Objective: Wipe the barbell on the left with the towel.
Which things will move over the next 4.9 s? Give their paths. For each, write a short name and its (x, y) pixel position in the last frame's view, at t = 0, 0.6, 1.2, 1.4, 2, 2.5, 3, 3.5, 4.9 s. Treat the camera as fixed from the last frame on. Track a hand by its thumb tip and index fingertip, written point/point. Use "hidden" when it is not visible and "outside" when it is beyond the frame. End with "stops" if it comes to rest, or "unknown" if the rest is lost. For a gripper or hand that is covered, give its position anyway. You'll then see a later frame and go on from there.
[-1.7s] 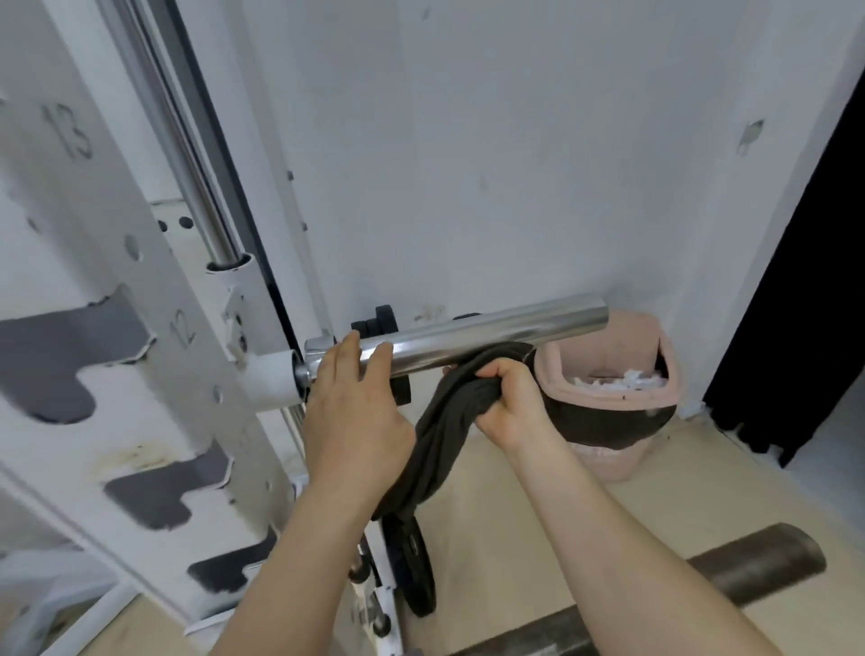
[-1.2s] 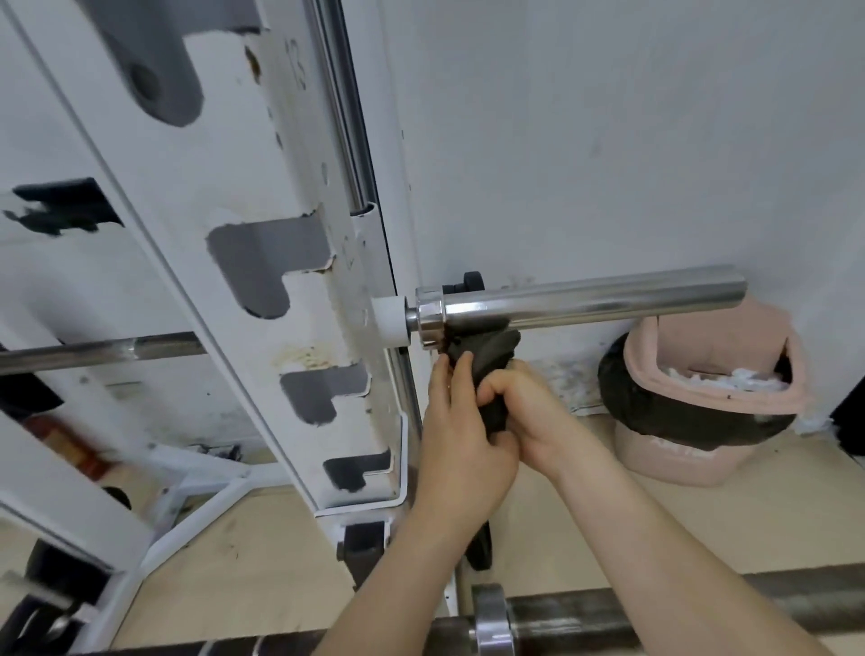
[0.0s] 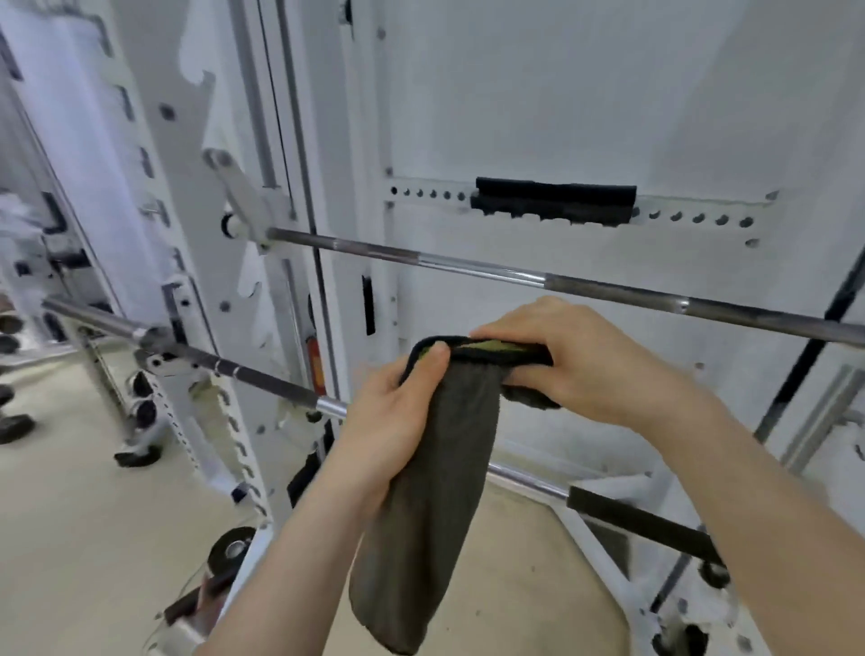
dark gray and olive green towel: (439, 467) (227, 303) (51, 292) (40, 285) (52, 237) (105, 225) (150, 231) (170, 251) (186, 248)
left hand: (445, 341)/(466, 382) (181, 252)/(195, 259) (63, 227)/(81, 230) (39, 219)/(54, 238) (20, 167)/(39, 173) (79, 170)/(98, 178) (128, 210)/(140, 206) (148, 202)/(161, 204) (160, 199)/(158, 211)
right hand: (494, 373)/(465, 346) (286, 207)/(279, 214) (60, 243)/(76, 222) (49, 269)/(54, 271) (95, 203)/(84, 205) (117, 155)/(138, 135) (145, 231)/(180, 204) (172, 227)/(186, 211) (195, 235)/(199, 215)

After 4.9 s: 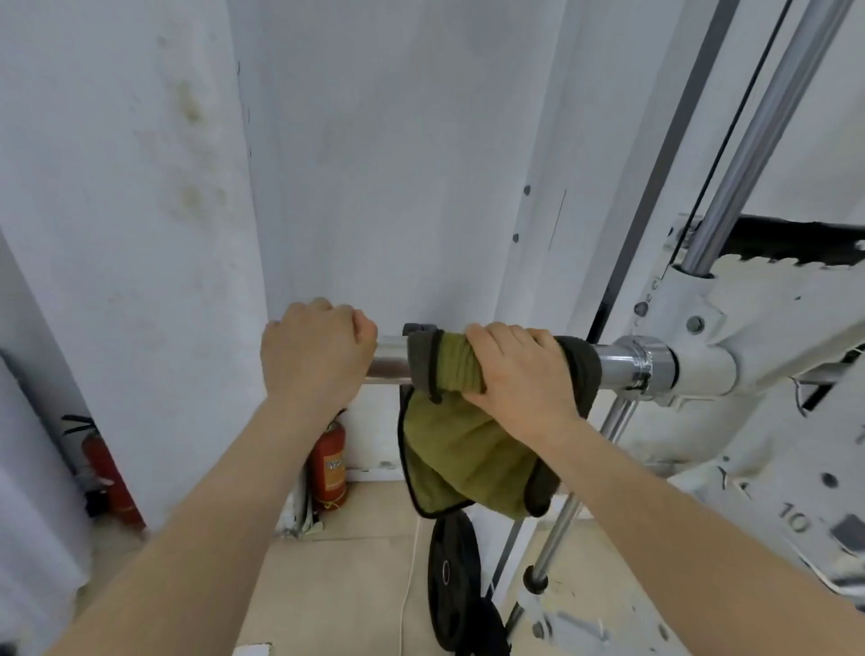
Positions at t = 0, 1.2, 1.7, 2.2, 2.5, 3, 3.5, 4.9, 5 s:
dark gray and olive green towel: (473, 433) (636, 419) (644, 370) (446, 476) (542, 467) (359, 483) (616, 351) outside outside
left hand: (351, 317)/(337, 347) (467, 315)/(435, 349) (470, 320)/(438, 347) (465, 318)/(434, 357) (462, 347)/(451, 349) (376, 355)/(381, 315) (457, 399)/(474, 326) outside outside
right hand: (466, 390)/(476, 340) (676, 409)/(673, 394) (640, 380)/(628, 352) (518, 390)/(480, 377) (602, 374)/(588, 346) (446, 363)/(414, 364) (563, 339)/(568, 358) outside outside

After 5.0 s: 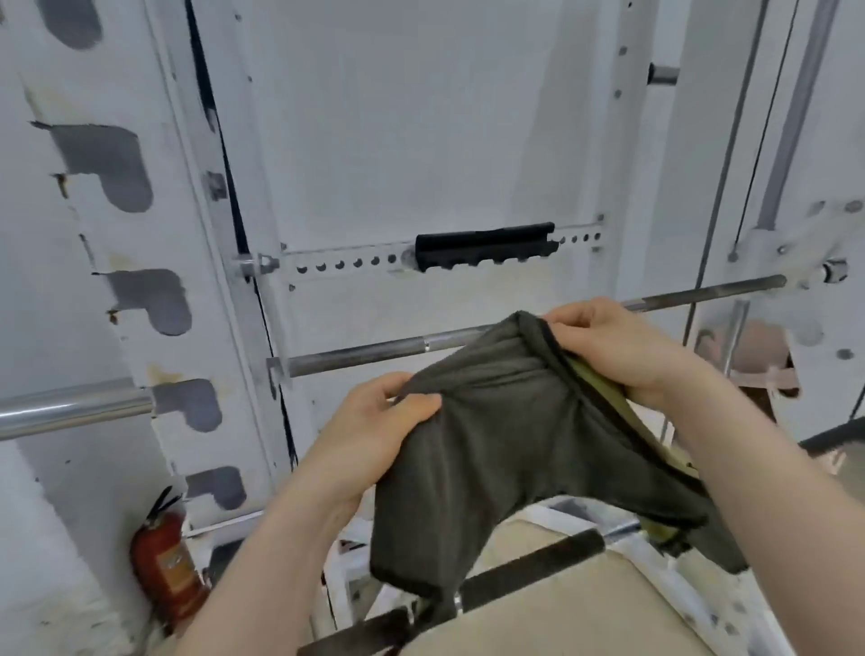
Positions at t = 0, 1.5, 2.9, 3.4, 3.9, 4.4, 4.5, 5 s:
dark gray and olive green towel: (514, 440) (411, 406) (448, 371) (404, 402) (519, 383) (388, 404) (425, 381) (483, 383)
left hand: (437, 395)/(455, 390) (419, 352)/(416, 345) (416, 363)/(417, 354) (385, 351)/(390, 352) (463, 351)/(457, 324) (343, 380)/(337, 335) (371, 373)/(376, 334) (458, 330)/(463, 311)
right hand: (522, 329)/(519, 355) (448, 346)/(448, 341) (518, 344)/(514, 331) (452, 359)/(441, 331) (482, 364)/(469, 330) (362, 353)/(366, 349) (437, 345)/(449, 337) (456, 331)/(448, 328)

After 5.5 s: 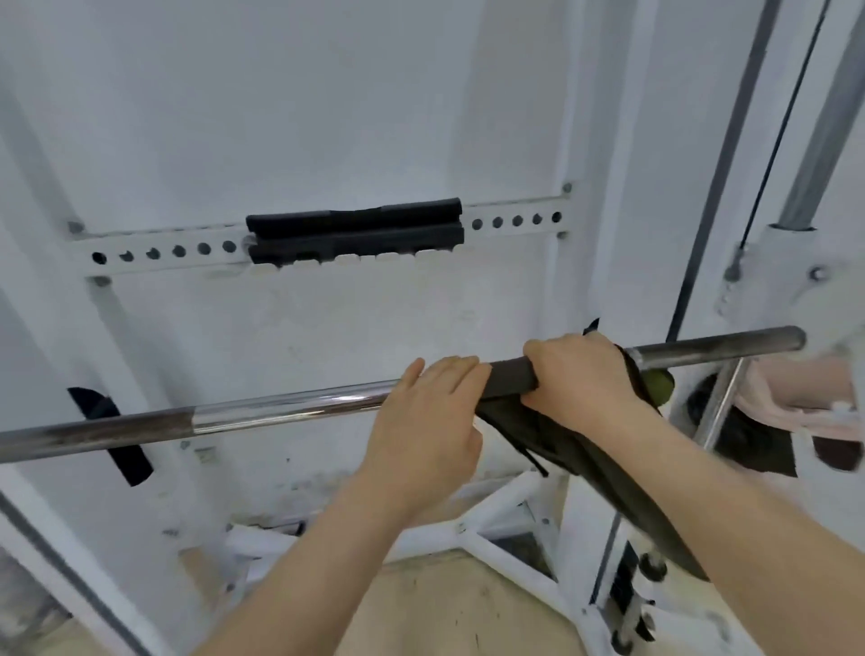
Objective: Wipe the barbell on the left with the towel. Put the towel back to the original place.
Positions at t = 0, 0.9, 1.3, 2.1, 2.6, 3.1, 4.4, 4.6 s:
dark gray and olive green towel: (574, 440) (530, 399) (675, 458) (742, 438) (730, 411) (650, 416) (240, 531) (233, 633)
left hand: (461, 420)/(485, 359) (373, 391)/(367, 399) (552, 400)/(546, 350) (758, 357)/(721, 309) (809, 372)/(752, 354) (627, 368)/(617, 365) (80, 552)/(128, 548) outside
right hand: (530, 373)/(539, 371) (429, 398)/(430, 389) (666, 370)/(694, 357) (740, 400)/(758, 333) (744, 428)/(753, 385) (660, 395)/(673, 359) (378, 506)/(382, 520) (427, 623)/(438, 638)

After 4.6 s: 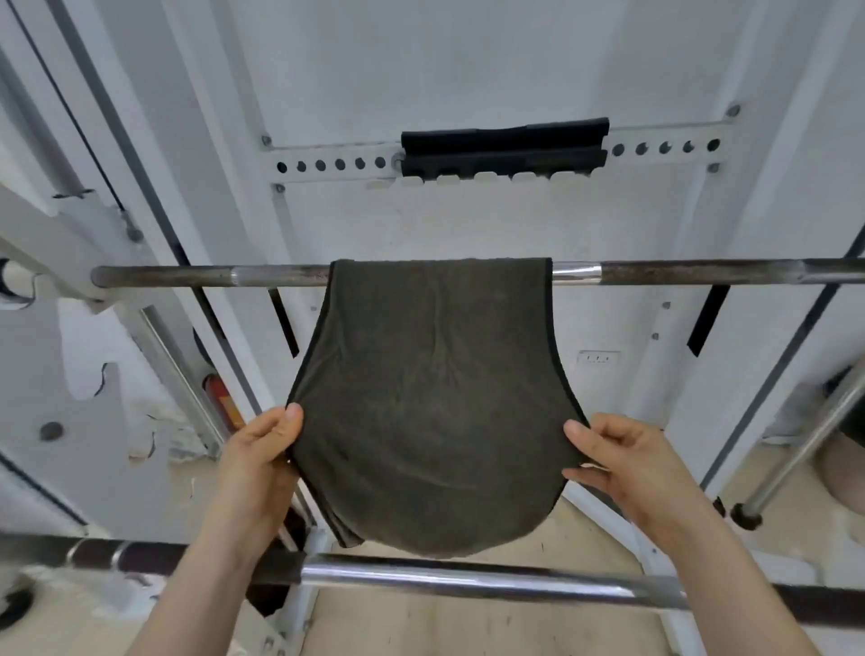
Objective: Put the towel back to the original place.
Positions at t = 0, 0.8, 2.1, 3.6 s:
dark gray and olive green towel: (435, 399) (226, 546) outside outside
left hand: (308, 409)/(317, 428) outside outside outside
right hand: (569, 428)/(568, 452) (466, 301)/(451, 333) outside outside

